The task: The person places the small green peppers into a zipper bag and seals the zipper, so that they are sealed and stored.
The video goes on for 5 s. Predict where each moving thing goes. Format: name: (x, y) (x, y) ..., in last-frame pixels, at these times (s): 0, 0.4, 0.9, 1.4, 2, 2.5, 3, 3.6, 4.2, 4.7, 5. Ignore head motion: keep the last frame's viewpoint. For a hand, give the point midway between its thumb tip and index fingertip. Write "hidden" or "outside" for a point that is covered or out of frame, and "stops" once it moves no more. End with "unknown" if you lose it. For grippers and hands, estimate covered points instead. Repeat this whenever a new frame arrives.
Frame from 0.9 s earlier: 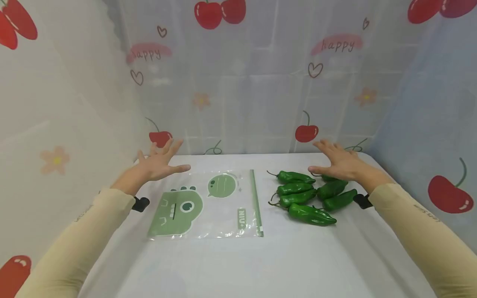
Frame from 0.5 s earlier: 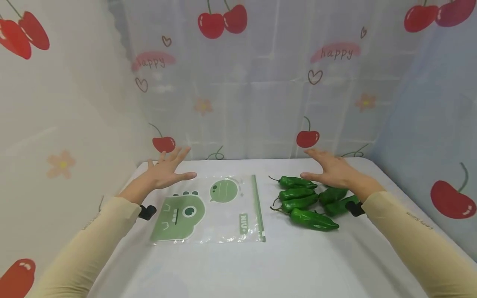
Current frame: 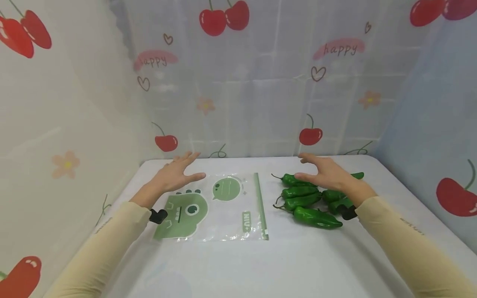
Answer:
left hand: (203, 164) (210, 167) (220, 173) unknown
right hand: (300, 166) (292, 173) (282, 180) (273, 183) (270, 185) (267, 188) (266, 193) (262, 193) (255, 193) stops

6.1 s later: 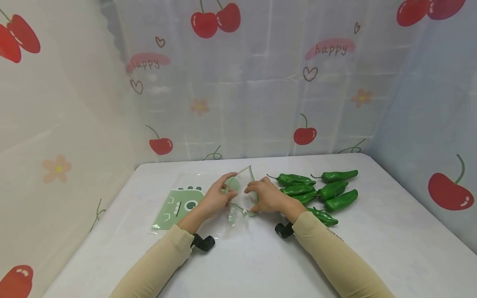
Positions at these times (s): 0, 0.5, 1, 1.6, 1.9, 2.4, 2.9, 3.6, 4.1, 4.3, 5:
left hand: (240, 183) (239, 188) (237, 194) (232, 193) (231, 192) (230, 191) (230, 190) stops
right hand: (250, 203) (249, 199) (248, 200) (248, 200) (248, 200) (247, 200) (247, 202) (247, 203) (245, 202) (243, 200) (245, 187)

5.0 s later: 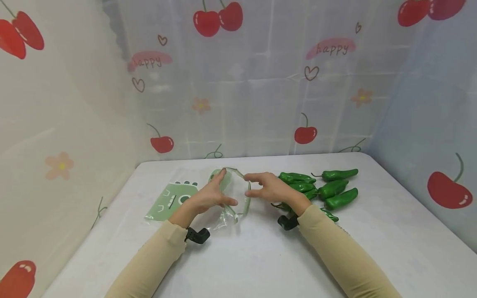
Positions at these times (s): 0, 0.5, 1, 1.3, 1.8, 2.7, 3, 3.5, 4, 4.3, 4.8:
green pepper: (326, 215) (326, 215) (326, 215) (326, 215) (326, 215) (326, 215) (306, 212) (306, 215) (298, 202) (298, 201) (295, 194)
right hand: (246, 186) (258, 182) (270, 184) (276, 187) (290, 193) (307, 207) (307, 211) (305, 214) (304, 208) (300, 204) (296, 196)

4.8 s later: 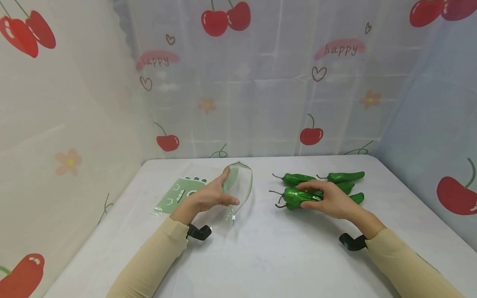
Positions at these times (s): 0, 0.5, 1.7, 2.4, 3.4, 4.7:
green pepper: (303, 198) (294, 194) (271, 182) (268, 177) (259, 174) (252, 178)
right hand: (300, 198) (292, 192) (273, 182) (268, 177) (260, 171) (258, 167)

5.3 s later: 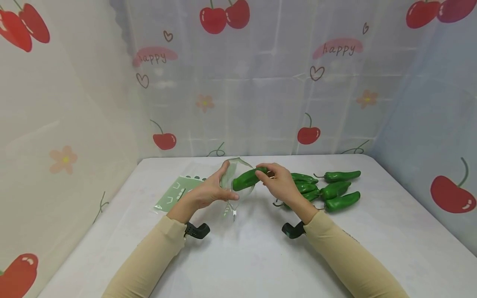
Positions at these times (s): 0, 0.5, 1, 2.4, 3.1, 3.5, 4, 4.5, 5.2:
green pepper: (250, 178) (248, 180) (248, 180) (238, 184) stops
right hand: (258, 170) (259, 173) (258, 176) (258, 178) (263, 185) (270, 185) (283, 185) (294, 186) (314, 186)

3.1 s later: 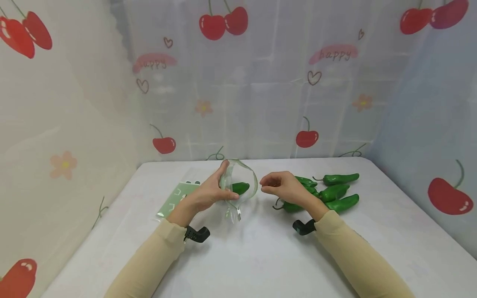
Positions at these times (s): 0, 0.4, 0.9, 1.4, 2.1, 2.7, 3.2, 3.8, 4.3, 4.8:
right hand: (263, 188) (269, 188) (282, 188) (293, 188) (313, 189) (331, 189) (339, 193) (343, 198) (344, 203) (344, 204)

